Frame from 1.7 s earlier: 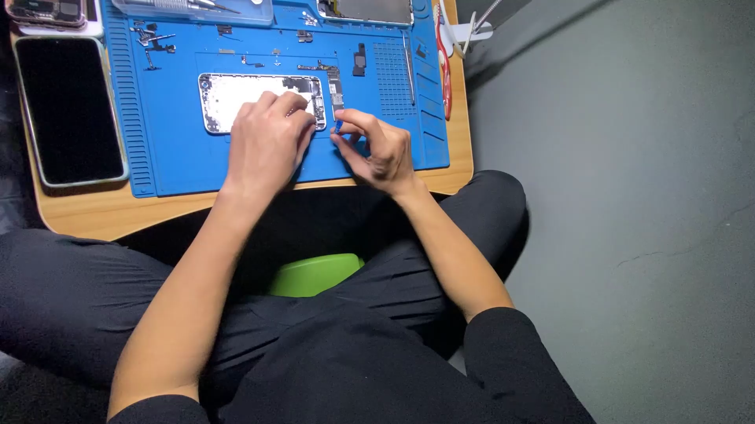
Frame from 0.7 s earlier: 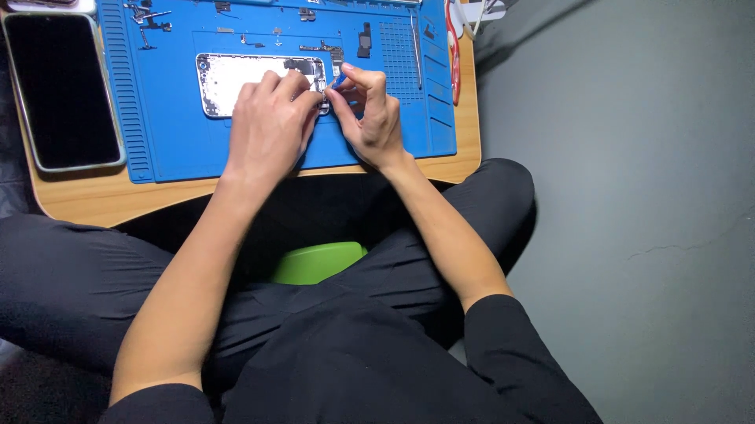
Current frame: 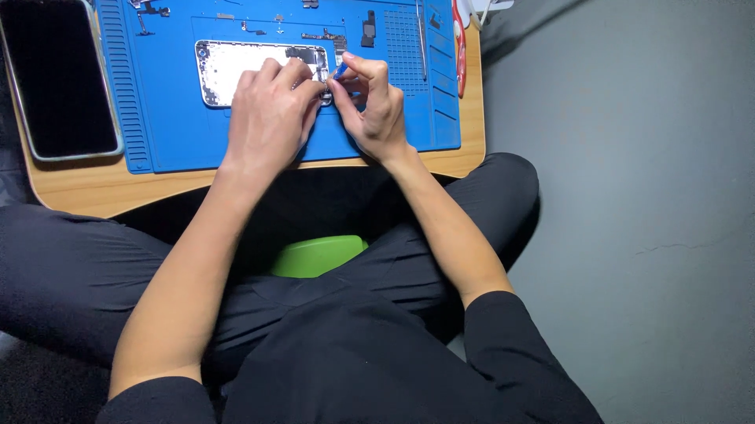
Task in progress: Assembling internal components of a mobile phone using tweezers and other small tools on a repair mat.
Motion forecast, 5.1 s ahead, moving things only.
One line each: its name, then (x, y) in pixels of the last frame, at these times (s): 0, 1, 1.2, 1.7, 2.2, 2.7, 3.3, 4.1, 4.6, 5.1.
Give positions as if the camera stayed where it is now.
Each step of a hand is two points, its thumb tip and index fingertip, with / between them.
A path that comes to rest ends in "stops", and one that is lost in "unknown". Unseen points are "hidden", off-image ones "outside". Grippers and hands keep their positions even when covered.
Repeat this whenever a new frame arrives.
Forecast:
right hand: (331, 85)/(348, 58) (325, 83)/(335, 60) (323, 78)/(329, 59) (328, 76)/(324, 59) (331, 70)/(333, 54) (325, 79)/(330, 75) (330, 73)/(331, 61) (328, 72)/(333, 64) (329, 68)/(335, 61) (328, 70)/(337, 50)

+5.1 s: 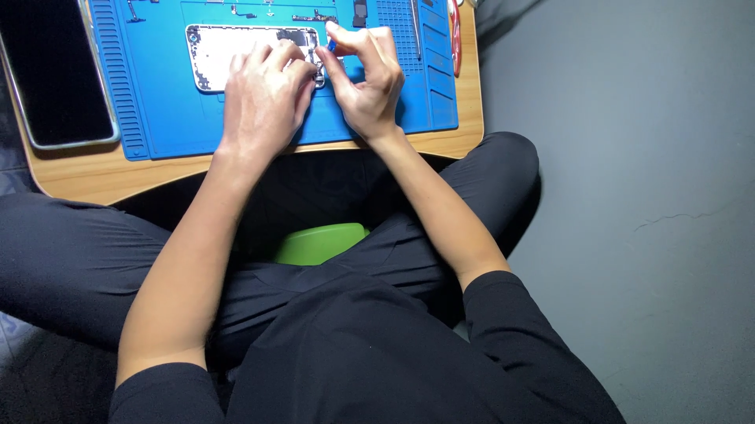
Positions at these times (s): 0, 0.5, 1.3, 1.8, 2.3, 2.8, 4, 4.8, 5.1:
blue precision screwdriver: (332, 46) (331, 49) (330, 45) (330, 47) (332, 47) (363, 40) (362, 39) (348, 43) (342, 41)
right hand: (321, 49)/(329, 27) (321, 51)/(331, 35) (321, 51)/(332, 23) (321, 52)/(330, 29) (320, 51)/(331, 29) (351, 43)/(366, 29) (345, 44)/(367, 32) (333, 47)/(347, 32) (331, 51)/(343, 29)

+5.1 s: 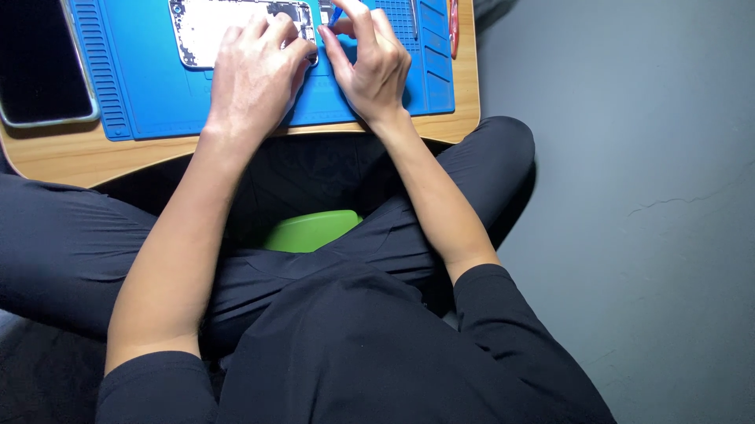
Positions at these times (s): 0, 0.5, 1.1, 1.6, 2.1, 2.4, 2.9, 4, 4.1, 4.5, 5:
left hand: (306, 49)/(306, 46) (309, 50)/(305, 47) (307, 52)/(303, 44) (308, 52)/(304, 44) (307, 51)/(305, 44) (307, 51)/(303, 45) (307, 54)/(300, 48) (310, 59)/(305, 29) stops

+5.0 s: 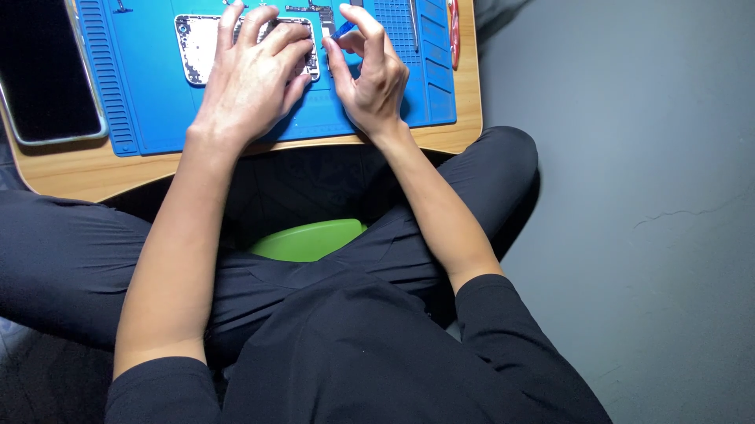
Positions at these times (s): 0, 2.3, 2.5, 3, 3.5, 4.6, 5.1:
metal tweezers: (414, 20) (414, 20) (414, 20) outside outside hidden hidden
left hand: (310, 70)/(308, 41) (295, 58)/(308, 53) (291, 56)/(305, 50) (287, 50)/(303, 45) (301, 61)/(305, 46) (296, 63)/(308, 50) (294, 56)/(304, 46)
right hand: (327, 39)/(349, 13) outside outside outside outside outside/(431, 11) unknown

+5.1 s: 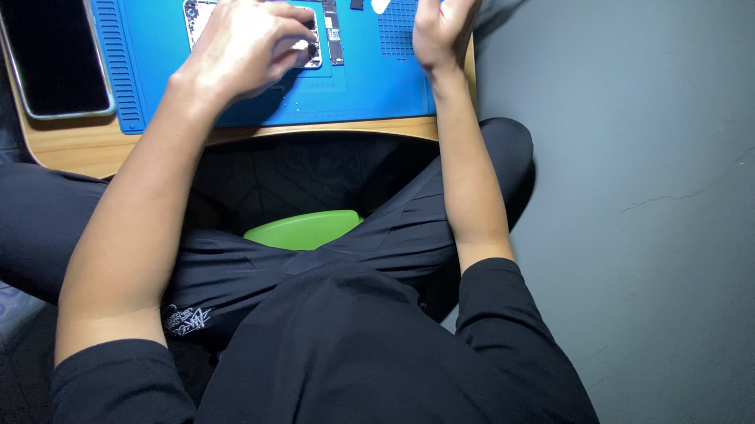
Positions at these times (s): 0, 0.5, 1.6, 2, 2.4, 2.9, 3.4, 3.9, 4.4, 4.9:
metal tweezers: hidden (352, 19) (368, 22) (335, 77) (320, 96) (318, 100) (317, 101) (350, 47) (361, 41) (358, 46)
left hand: (299, 47)/(309, 38) (317, 31)/(315, 13) (293, 20)/(286, 49) outside/(258, 7) (277, 12)/(272, 14) (266, 0)/(262, 7) outside/(258, 5) (277, 28)/(276, 28) (300, 36)/(299, 50) (295, 40)/(294, 56)

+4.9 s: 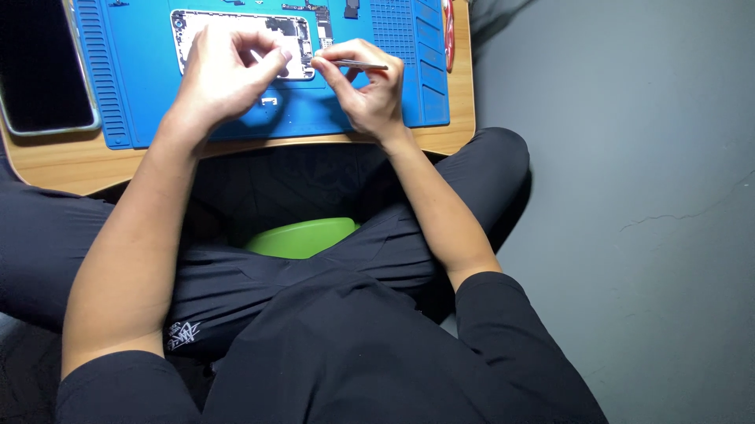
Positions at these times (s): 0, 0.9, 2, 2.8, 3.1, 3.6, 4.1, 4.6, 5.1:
metal tweezers: (348, 64) (369, 23) (368, 41) (367, 47) (367, 47) (366, 47) (363, 46) (371, 47) (359, 59)
left hand: (287, 50)/(286, 66) (294, 42)/(290, 46) (298, 41)/(295, 48) (297, 39)/(295, 42) (298, 43)/(294, 46) (300, 39)/(295, 46) (297, 40)/(298, 43) (305, 44)/(301, 43) (304, 46)/(301, 42)
right hand: (315, 62)/(318, 59) (344, 17)/(343, 9) (337, 34)/(344, 29) (334, 36)/(342, 31) (333, 37)/(341, 31) (332, 38)/(338, 32) (331, 38)/(334, 31) (332, 39)/(334, 37) (322, 53)/(323, 47)

